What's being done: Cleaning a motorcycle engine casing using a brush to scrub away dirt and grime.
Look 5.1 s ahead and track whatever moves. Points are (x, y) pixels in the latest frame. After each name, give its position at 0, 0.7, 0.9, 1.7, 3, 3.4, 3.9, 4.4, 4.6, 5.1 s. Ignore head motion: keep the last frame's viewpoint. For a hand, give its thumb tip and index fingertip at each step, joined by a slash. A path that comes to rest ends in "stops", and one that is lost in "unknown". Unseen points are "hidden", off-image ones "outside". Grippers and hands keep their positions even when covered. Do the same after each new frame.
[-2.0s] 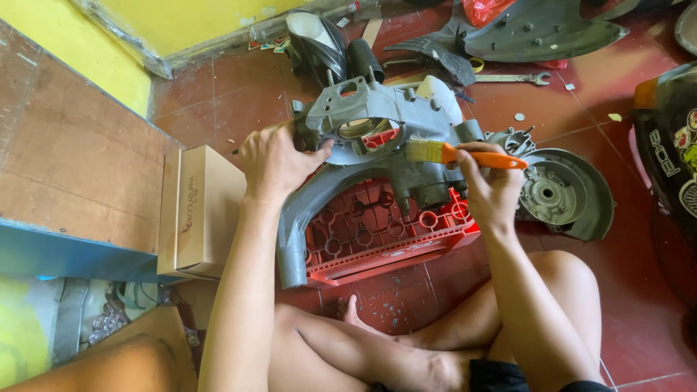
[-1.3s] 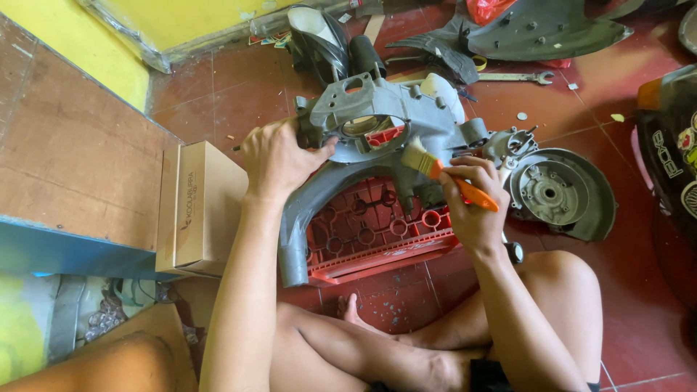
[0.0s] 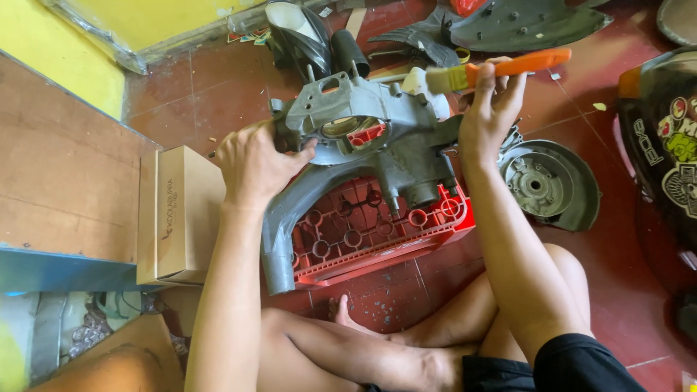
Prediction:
orange-handled paintbrush: (490, 70) (477, 74) (473, 72) (472, 70) (452, 200) (443, 199) (482, 179) (449, 184) (484, 179) (461, 172)
left hand: (313, 140)/(279, 143) (309, 138)/(280, 146) (309, 138)/(281, 145) (309, 141)/(279, 143) (316, 136)/(277, 131) stops
right hand: (488, 67)/(489, 67) (471, 73)/(477, 67) (466, 74)/(469, 66) (463, 76)/(464, 69) (458, 193)/(467, 197) (426, 203)/(429, 196) (471, 182)/(473, 172) (439, 193)/(434, 186) (475, 186)/(477, 179) (455, 183)/(457, 177)

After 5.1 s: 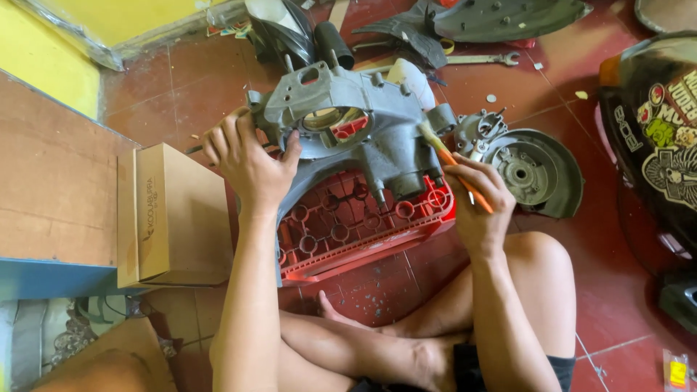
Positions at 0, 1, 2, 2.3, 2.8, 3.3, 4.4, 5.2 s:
orange-handled paintbrush: (452, 163) (453, 188) (469, 176) (507, 179) (474, 177) (455, 191) (533, 202) (499, 196)
left hand: (301, 128)/(260, 122) (303, 129)/(260, 123) (302, 130)/(260, 123) (301, 129)/(260, 122) (298, 128)/(258, 123) (296, 131)/(256, 123) (434, 185)/(442, 188) (425, 189)/(442, 177)
right hand: (446, 174)/(448, 168) (445, 193)/(445, 190) (460, 178)/(463, 174) (500, 159)/(492, 160) (447, 153)/(445, 153) (430, 184)/(436, 198) (574, 201)/(554, 200) (504, 204)/(501, 200)

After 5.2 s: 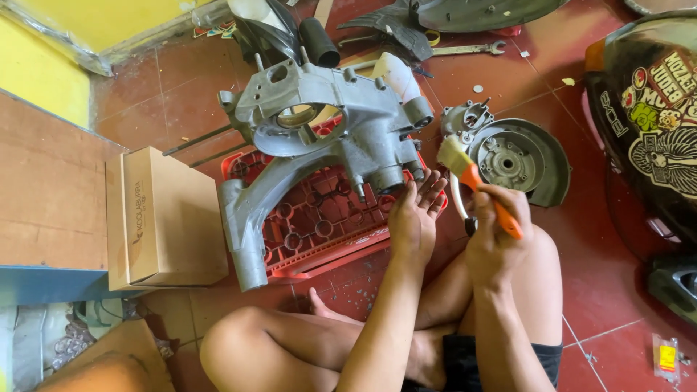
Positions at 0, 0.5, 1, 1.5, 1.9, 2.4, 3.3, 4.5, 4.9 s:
orange-handled paintbrush: (477, 185) (478, 189) (503, 172) (443, 150) (433, 146) (458, 154) (495, 216) (463, 163) (479, 157)
right hand: (482, 192)/(479, 188) (488, 195)/(482, 193) (514, 175)/(496, 174) (417, 152)/(418, 139) (416, 153)/(422, 140) (434, 151)/(430, 133) (538, 190)/(511, 178) (470, 176)/(469, 164) (484, 166)/(489, 159)

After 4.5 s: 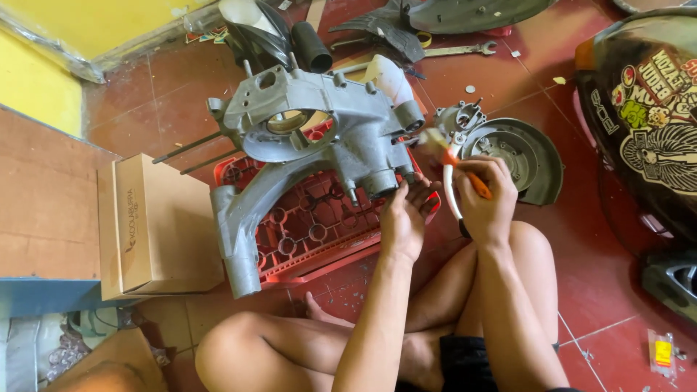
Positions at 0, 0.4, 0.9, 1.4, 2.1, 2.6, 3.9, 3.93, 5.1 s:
orange-handled paintbrush: (455, 163) (471, 156) (446, 169) (442, 168) (476, 138) (442, 110) (472, 147) (476, 147) (453, 169)
left hand: (404, 181)/(419, 175) (400, 180)/(411, 179) (398, 180)/(404, 180) (396, 180)/(401, 180) (397, 180)/(403, 180) stops
right hand: (463, 176)/(461, 164) (476, 165)/(481, 159) (448, 180)/(451, 175) (451, 175)/(454, 169) (472, 147)/(482, 136) (461, 92)/(451, 94) (470, 144)/(488, 150) (467, 146)/(483, 154) (456, 172)/(459, 168)

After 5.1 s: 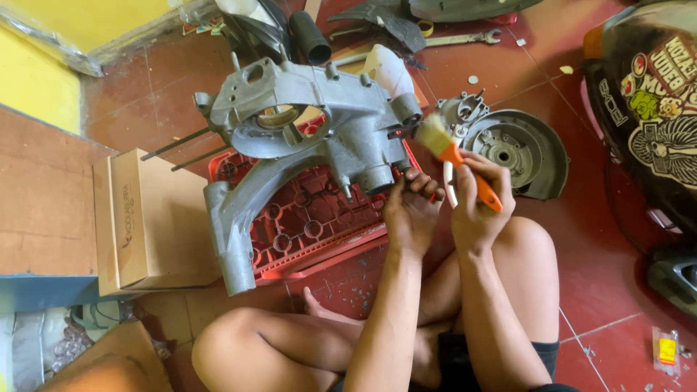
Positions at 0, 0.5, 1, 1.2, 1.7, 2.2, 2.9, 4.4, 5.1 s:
orange-handled paintbrush: (457, 161) (451, 171) (465, 194) (447, 202) (453, 196) (429, 225) (403, 212) (379, 188) (360, 180)
left hand: (401, 175)/(407, 177) (405, 174)/(419, 174) (408, 180)/(421, 172) (406, 182)/(416, 174) (402, 216)/(402, 199) (343, 196)/(320, 180) (354, 180)/(336, 161) (362, 193)/(347, 170) (230, 187)/(209, 171)
right hand: (460, 164)/(463, 160) (458, 185)/(463, 172) (473, 199)/(470, 196) (456, 207)/(453, 203) (466, 202)/(463, 190) (429, 224)/(430, 221) (400, 221)/(406, 212) (374, 187)/(372, 190) (357, 184)/(359, 183)

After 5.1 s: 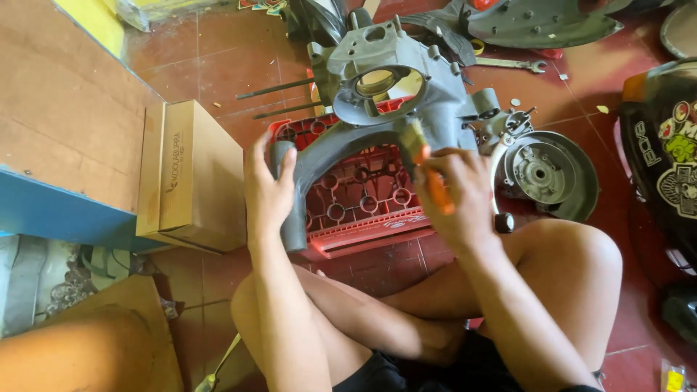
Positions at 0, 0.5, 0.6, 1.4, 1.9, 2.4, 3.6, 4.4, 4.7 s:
orange-handled paintbrush: (426, 166) (342, 202) (342, 208) (342, 158) (371, 182) (366, 179) (343, 197) (350, 198) (349, 196)
left hand: (292, 151)/(271, 133) (274, 169)/(262, 143) (274, 169)/(264, 142) (277, 168)/(274, 143) (306, 172)/(306, 166) (295, 161)/(299, 162) (284, 163)/(291, 143) stops
right hand: (421, 169)/(426, 168) (339, 208)/(337, 202) (336, 210)/(334, 208) (345, 172)/(343, 149) (358, 174)/(365, 178) (357, 172)/(363, 176) (341, 202)/(332, 197) (343, 204)/(339, 204) (343, 203)/(339, 202)

